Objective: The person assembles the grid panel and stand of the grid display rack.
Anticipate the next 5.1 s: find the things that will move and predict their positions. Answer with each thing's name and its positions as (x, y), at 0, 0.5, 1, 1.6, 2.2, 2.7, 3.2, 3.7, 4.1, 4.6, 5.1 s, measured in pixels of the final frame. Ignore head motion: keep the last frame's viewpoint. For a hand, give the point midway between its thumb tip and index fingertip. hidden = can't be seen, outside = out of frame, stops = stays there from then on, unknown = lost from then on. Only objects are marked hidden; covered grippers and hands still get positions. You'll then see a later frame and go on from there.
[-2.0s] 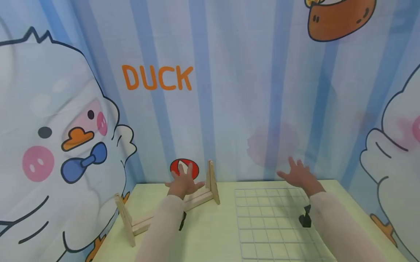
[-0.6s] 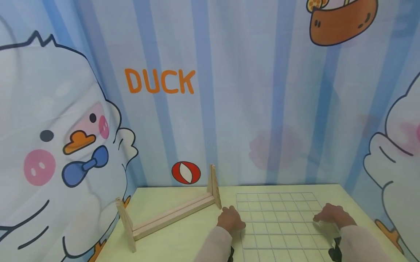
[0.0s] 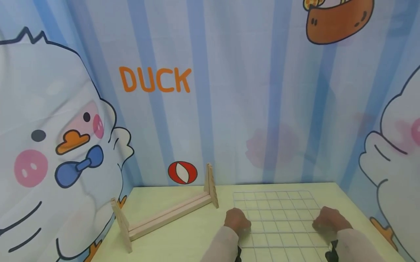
white wire grid panel: (279, 226) (280, 226) (278, 220) (278, 208) (277, 196) (275, 184) (273, 176) (275, 163) stops
left hand: (239, 215) (241, 215) (237, 207) (236, 193) (234, 180) (231, 170) (229, 164) (230, 155) stops
right hand: (310, 216) (310, 214) (306, 203) (307, 190) (307, 177) (307, 168) (308, 161) (311, 152) (302, 151) (272, 151) (261, 151)

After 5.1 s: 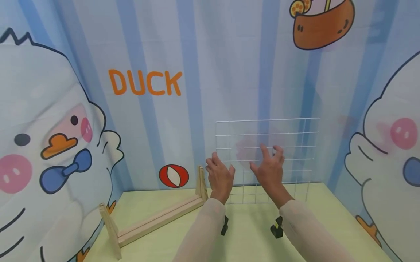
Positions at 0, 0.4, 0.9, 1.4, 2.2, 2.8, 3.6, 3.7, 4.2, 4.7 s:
wooden rack stand: (161, 220) (161, 220) (161, 220) (161, 220) (161, 220) (161, 220) (165, 216) (166, 215) (175, 212) (187, 208)
left hand: (222, 157) (222, 157) (222, 158) (199, 166) (123, 189) (111, 206) (116, 200) (117, 199) (128, 192) (143, 185)

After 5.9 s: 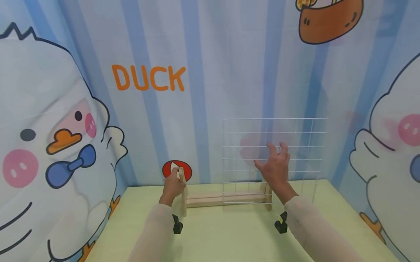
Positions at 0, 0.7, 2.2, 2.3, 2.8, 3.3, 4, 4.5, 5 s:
white wire grid panel: (273, 163) (271, 158) (244, 123) (244, 123) (244, 130) (245, 136) (244, 141) stops
wooden rack stand: (226, 200) (240, 201) (239, 198) stops
left hand: (184, 173) (197, 172) (196, 173) (197, 172) (197, 172) (197, 172) (196, 165) (194, 136) (200, 124)
right hand: (257, 151) (257, 146) (229, 115) (228, 115) (229, 121) (230, 127) (230, 132) stops

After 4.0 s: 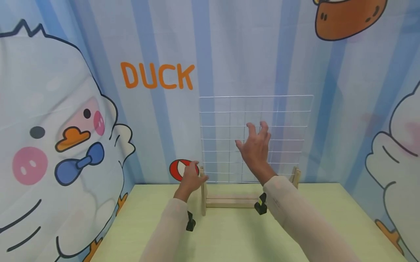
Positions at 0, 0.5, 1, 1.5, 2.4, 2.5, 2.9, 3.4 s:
white wire grid panel: (254, 142) (254, 142) (253, 143) (252, 143) (251, 142) (251, 142) (253, 145) (251, 152)
left hand: (203, 165) (201, 136) (208, 123) (207, 123) (206, 123) (206, 123) (207, 125) (208, 131)
right hand: (239, 132) (238, 133) (239, 133) (241, 132) (290, 119) (291, 119) (292, 122) (290, 128)

